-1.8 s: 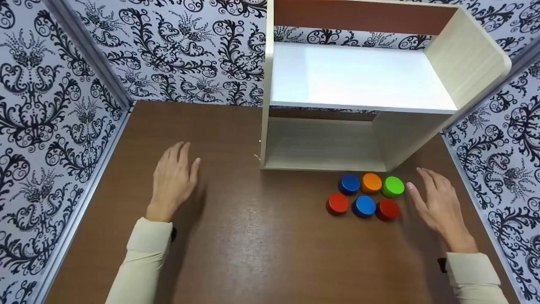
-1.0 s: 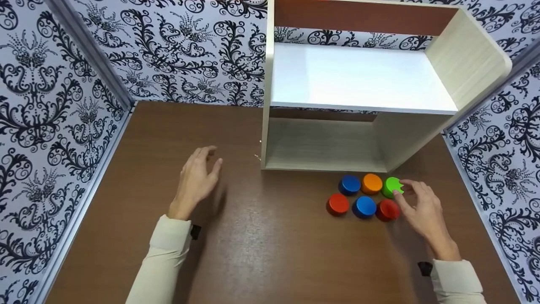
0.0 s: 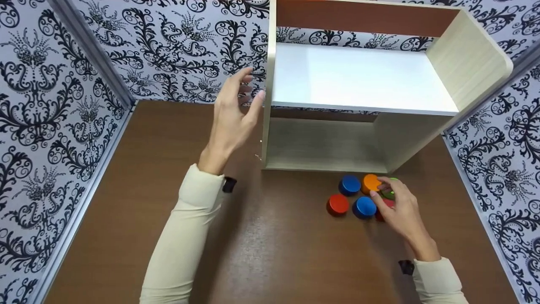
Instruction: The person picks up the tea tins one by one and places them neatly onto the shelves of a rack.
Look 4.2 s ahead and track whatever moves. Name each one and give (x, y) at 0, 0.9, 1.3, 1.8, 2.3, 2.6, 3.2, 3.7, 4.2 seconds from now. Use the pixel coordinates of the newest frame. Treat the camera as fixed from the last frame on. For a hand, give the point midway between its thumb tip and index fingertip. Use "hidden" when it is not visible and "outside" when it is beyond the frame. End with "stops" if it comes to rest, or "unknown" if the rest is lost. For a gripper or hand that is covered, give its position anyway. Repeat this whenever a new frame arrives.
left hand: (259, 82) (279, 56) stops
right hand: (376, 188) (372, 190) (371, 190) (372, 192) (383, 195) (388, 201) (388, 208) stops

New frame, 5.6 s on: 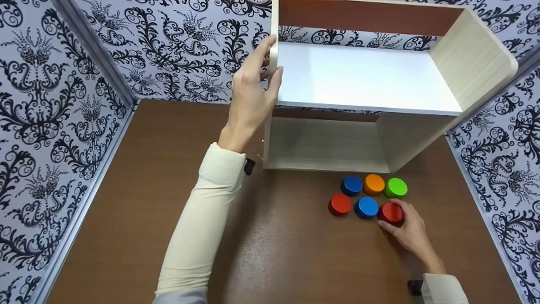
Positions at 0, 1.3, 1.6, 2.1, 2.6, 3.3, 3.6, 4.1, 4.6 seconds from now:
red round tea tin: (391, 214) (392, 213) (394, 212) (396, 207) (398, 200) (396, 182) (394, 173) (389, 158) (385, 141)
right hand: (389, 213) (389, 214) (391, 212) (393, 208) (394, 201) (388, 183) (387, 174) (381, 160) (376, 144)

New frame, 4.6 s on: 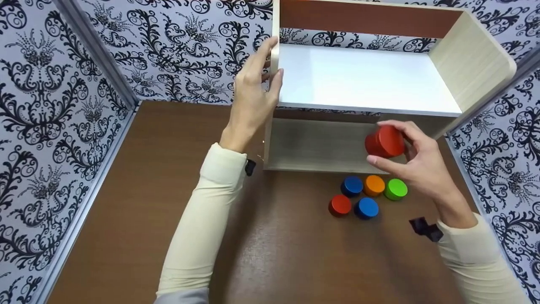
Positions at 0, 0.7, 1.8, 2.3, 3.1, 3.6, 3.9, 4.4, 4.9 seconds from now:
red round tea tin: (385, 142) (374, 120) (346, 75) (332, 68) (318, 72) (316, 76) stops
right hand: (376, 144) (366, 122) (338, 79) (324, 72) (311, 77) (310, 81) (310, 82) (310, 82) (314, 79)

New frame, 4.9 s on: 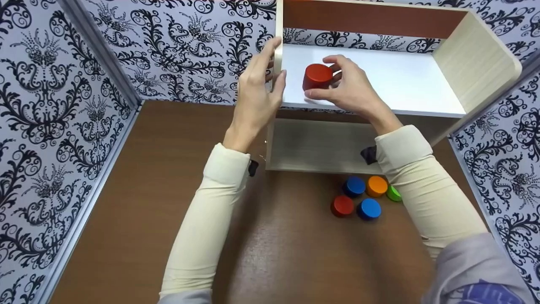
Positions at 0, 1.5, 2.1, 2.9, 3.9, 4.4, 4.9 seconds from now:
right hand: (317, 79) (352, 100) (362, 124) (371, 153) (374, 180) (373, 190) (374, 197)

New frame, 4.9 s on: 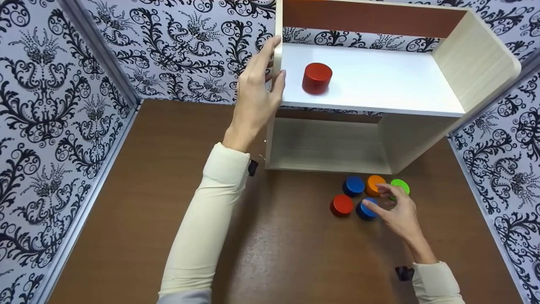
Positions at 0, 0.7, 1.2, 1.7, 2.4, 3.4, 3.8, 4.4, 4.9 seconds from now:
blue round tea tin: (368, 209) (368, 209) (368, 209) (369, 209) (369, 208) (369, 210) (372, 210) (378, 201) (379, 183)
right hand: (373, 196) (371, 204) (367, 206) (365, 208) (364, 210) (366, 211) (368, 211) (373, 200) (370, 183)

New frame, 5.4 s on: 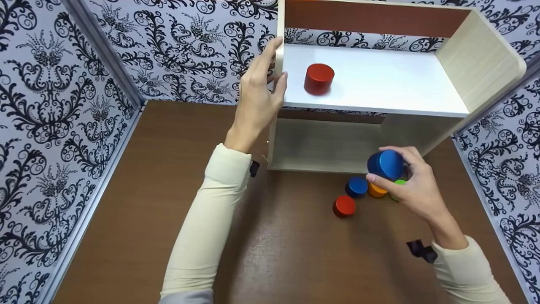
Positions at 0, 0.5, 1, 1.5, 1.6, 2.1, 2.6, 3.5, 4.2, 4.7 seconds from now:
blue round tea tin: (386, 165) (388, 151) (388, 134) (391, 113) (392, 109) (385, 95) (377, 79) (368, 71) (365, 80) (364, 83)
right hand: (377, 167) (378, 152) (379, 135) (382, 113) (382, 109) (374, 96) (368, 81) (361, 71) (359, 81) (359, 83)

